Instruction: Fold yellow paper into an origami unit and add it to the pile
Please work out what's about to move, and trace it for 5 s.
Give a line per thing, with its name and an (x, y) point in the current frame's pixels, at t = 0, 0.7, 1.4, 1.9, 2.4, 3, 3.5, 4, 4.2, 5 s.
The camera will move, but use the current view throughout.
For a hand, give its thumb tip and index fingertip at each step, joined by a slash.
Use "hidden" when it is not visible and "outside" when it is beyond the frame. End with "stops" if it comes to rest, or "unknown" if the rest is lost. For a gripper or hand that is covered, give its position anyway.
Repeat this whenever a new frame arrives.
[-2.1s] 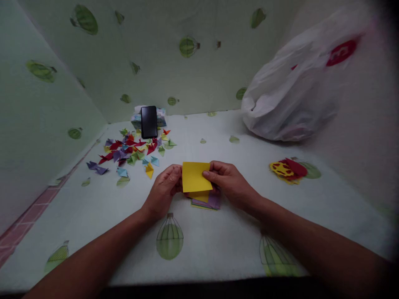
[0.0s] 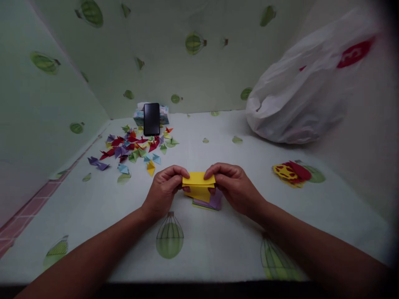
yellow origami paper: (198, 179) (198, 179) (202, 188) (204, 180) (203, 182) (200, 184) (201, 188) (199, 183) (196, 180) (197, 185)
left hand: (186, 178)/(188, 177) (190, 175)/(189, 172) (196, 183)/(194, 174) (201, 186)/(201, 190) (202, 185)/(199, 191) (199, 181)/(195, 189) (199, 184)/(191, 192) (198, 181)/(192, 190) (193, 177)/(187, 186) (197, 179)/(194, 184)
right hand: (210, 178)/(206, 179) (211, 179)/(207, 185) (200, 182)/(202, 189) (205, 172)/(207, 180) (204, 173)/(208, 183) (203, 174)/(206, 184) (203, 172)/(210, 188) (198, 180)/(205, 191) (199, 178)/(208, 187) (203, 172)/(204, 180)

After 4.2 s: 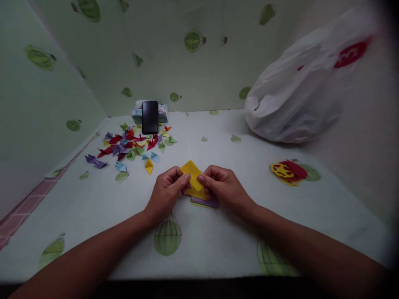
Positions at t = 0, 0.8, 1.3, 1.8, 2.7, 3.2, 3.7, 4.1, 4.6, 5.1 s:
yellow origami paper: (194, 178) (195, 183) (197, 194) (194, 186) (194, 185) (193, 186) (193, 185) (194, 190) (195, 188) (193, 183)
left hand: (191, 174)/(186, 184) (196, 177)/(192, 181) (200, 186)/(194, 192) (196, 179)/(192, 178) (191, 179)/(191, 174) (191, 178)/(192, 178) (193, 177)/(187, 173) (197, 182)/(190, 180) (197, 181)/(191, 189) (160, 139)/(157, 132)
right hand: (197, 176)/(206, 185) (201, 170)/(202, 178) (197, 181)/(202, 186) (198, 179)/(200, 182) (204, 177)/(203, 177) (203, 180)/(202, 181) (204, 171)/(201, 174) (194, 183)/(200, 190) (196, 181)/(205, 190) (200, 172)/(207, 182)

